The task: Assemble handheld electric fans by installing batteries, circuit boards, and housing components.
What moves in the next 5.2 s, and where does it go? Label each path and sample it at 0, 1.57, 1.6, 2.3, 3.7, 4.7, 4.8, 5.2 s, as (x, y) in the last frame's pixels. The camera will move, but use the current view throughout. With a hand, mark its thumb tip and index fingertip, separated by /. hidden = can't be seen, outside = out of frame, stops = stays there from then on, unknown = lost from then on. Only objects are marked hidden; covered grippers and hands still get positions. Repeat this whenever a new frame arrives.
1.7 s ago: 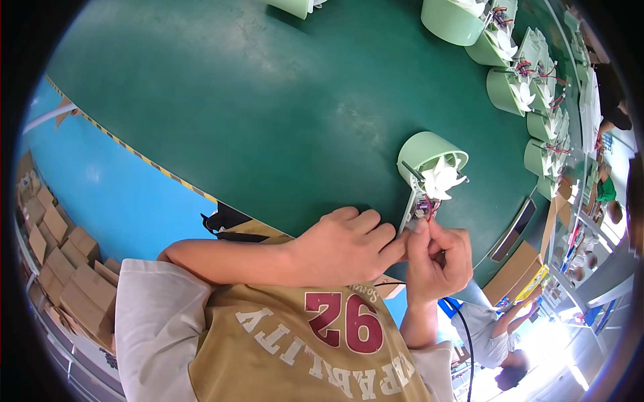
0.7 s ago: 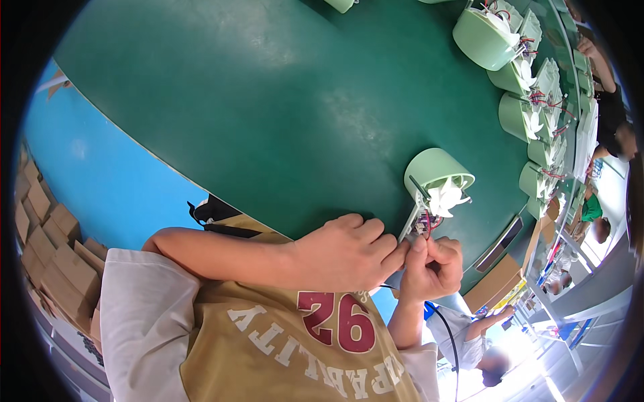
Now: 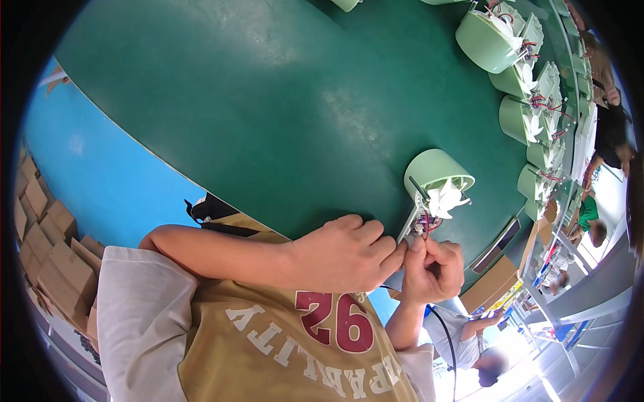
pale green handheld fan body: (432, 201) (415, 199) (419, 200) (413, 197) (419, 203) stops
blue cylindrical battery: hidden hidden hidden hidden (418, 304) (411, 294) (411, 295) (444, 279)
left hand: (375, 259)/(386, 244) (372, 255)/(377, 242) (377, 255)/(383, 242) (380, 246)/(395, 234) (384, 289)/(409, 281) (381, 279)/(395, 275) (382, 278)/(395, 273) (387, 270)/(401, 264)
right hand: (411, 234)/(424, 237) (410, 241)/(412, 235) (462, 257)/(460, 250) (495, 270)/(490, 269) (395, 294)/(399, 280) (384, 288)/(397, 279) (383, 288)/(396, 279) (416, 263)/(426, 259)

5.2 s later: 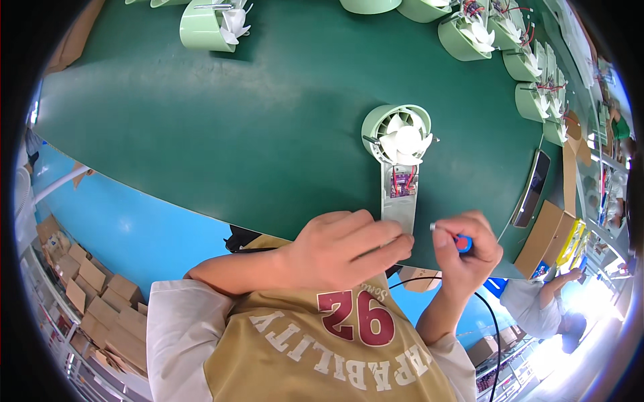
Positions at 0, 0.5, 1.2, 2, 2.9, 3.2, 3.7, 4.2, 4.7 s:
pale green handheld fan body: (401, 169) (408, 168) (415, 162) (411, 166) (399, 166) (397, 172) stops
blue cylindrical battery: (462, 243) (449, 214) (454, 210) hidden (441, 228) (416, 233) (406, 216) (405, 213) (402, 219)
left hand: (395, 250)/(402, 239) (395, 240)/(397, 219) (388, 235)/(393, 227) (386, 251)/(383, 238) (383, 245)/(391, 229) (369, 258)/(390, 243) (377, 257)/(386, 253) (381, 264)/(382, 257) (368, 208)/(389, 195)
right hand: (426, 235)/(433, 227) (427, 201)/(429, 193) (432, 201)/(428, 193) (431, 225)/(422, 201) (420, 229)/(422, 193) (405, 244)/(418, 208) (403, 231)/(416, 206) (401, 227)/(415, 205) (403, 209)/(424, 183)

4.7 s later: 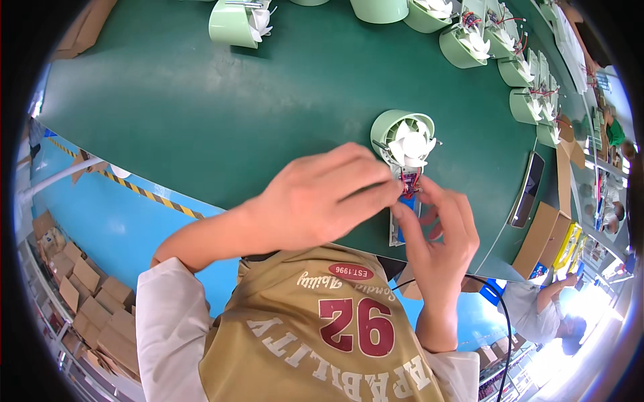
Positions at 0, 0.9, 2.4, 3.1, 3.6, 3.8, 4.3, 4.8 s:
pale green handheld fan body: (406, 171) (411, 175) (406, 179) (404, 174) (400, 172) (398, 172) (428, 123) outside
blue cylindrical battery: (406, 215) (404, 228) (404, 228) (404, 228) (398, 220) (397, 217) (436, 182) outside
left hand: (374, 203)/(395, 188) (357, 186)/(386, 183) (344, 194)/(392, 199) (336, 199)/(383, 194) (395, 140)/(388, 98) (401, 156)/(393, 111) (420, 71)/(395, 40) unknown
right hand: (406, 206)/(426, 179) (411, 208)/(408, 200) (414, 199)/(414, 189) (406, 192)/(418, 187) (392, 181)/(397, 169) (392, 179)/(398, 167) (431, 196)/(438, 186) (430, 209)/(435, 204)

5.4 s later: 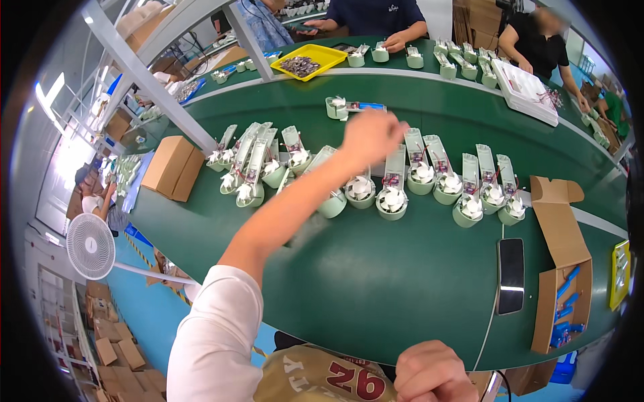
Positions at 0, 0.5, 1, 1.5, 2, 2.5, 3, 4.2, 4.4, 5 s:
pale green handheld fan body: (393, 187) (384, 200) (363, 281) (353, 297) (349, 296) (349, 296) (349, 296) (355, 300) (355, 299) (353, 291)
blue cylindrical battery: hidden hidden hidden (553, 307) (383, 350) (385, 353) (388, 356) (395, 306) (395, 306) (393, 318)
left hand: (403, 132)/(389, 132) (399, 242)/(391, 229) (349, 315)/(346, 308) (331, 317)/(320, 310) (367, 355)/(368, 330) (367, 361)/(366, 348) (363, 355)/(363, 345) (358, 309)/(347, 280) (360, 309)/(350, 284) (361, 314)/(353, 286)
right hand: outside (565, 281)/(568, 267) (563, 296)/(570, 289) (556, 304)/(561, 299) (385, 354)/(373, 350) (386, 358)/(380, 339) (371, 361)/(371, 345) (382, 304)/(379, 299) (382, 304)/(379, 300) (380, 310)/(375, 306)

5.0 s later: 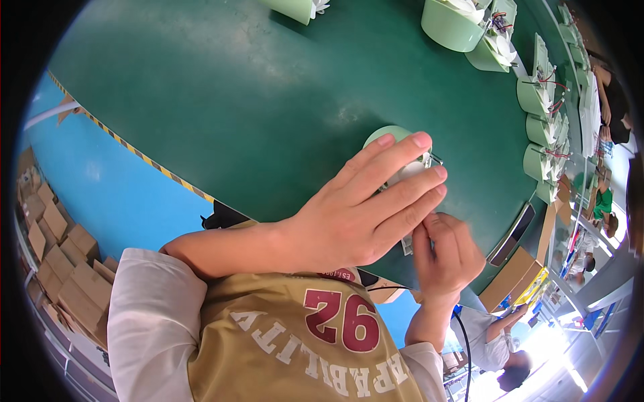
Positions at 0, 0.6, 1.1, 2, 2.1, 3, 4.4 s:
pale green handheld fan body: (408, 181) (409, 188) (416, 197) (419, 199) (418, 199) (413, 198) (410, 202)
blue cylindrical battery: (443, 244) (432, 254) (423, 235) (414, 226) (414, 226) hidden (412, 259)
left hand: (414, 228)/(431, 185) (402, 230)/(425, 193) (390, 211)/(443, 158) (392, 213)/(443, 165) (392, 213)/(443, 166) (371, 202)/(392, 199) (365, 192)/(411, 175)
right hand: (423, 219)/(426, 217) (417, 246)/(425, 212) (418, 247)/(429, 232) (407, 240)/(422, 222) (406, 240)/(421, 223) (404, 234)/(408, 216) (387, 214)/(415, 184)

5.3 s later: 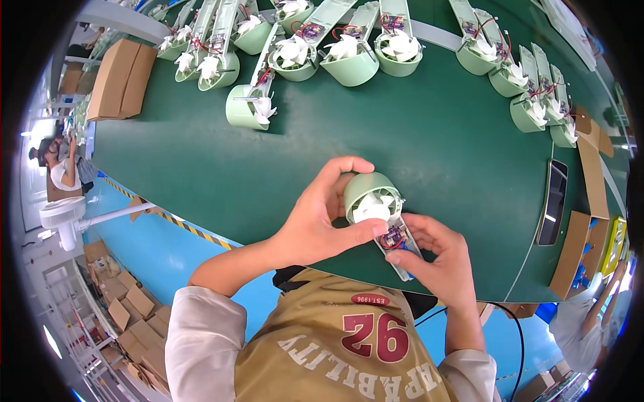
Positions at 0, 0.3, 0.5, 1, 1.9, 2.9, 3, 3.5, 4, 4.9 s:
pale green handheld fan body: (386, 223) (387, 222) (385, 224) (381, 226) outside outside stops
blue cylindrical battery: (404, 257) (407, 263) (407, 264) (400, 263) outside outside stops
pale green handheld fan body: (351, 50) (351, 50) (351, 50) (351, 50) (351, 50) (347, 103) (335, 124) (398, 216) (386, 215) (386, 215)
blue cylindrical battery: hidden hidden hidden hidden hidden hidden hidden hidden (585, 239) (469, 257)
left hand: (382, 231)/(371, 168) (380, 230)/(370, 166) (380, 239)/(372, 169) (374, 245)/(375, 167) outside (358, 158)/(345, 137) (343, 178)/(330, 170) (371, 249)/(349, 236) (388, 285)/(372, 263) (426, 252)/(426, 241)
right hand: (390, 255)/(397, 221) (395, 242)/(393, 216) (393, 239)/(390, 215) (390, 247)/(390, 223) (437, 232)/(450, 216) (474, 223)/(479, 216) (533, 216)/(538, 210) (582, 222)/(581, 229) (582, 233)/(589, 218) (447, 250)/(475, 251)

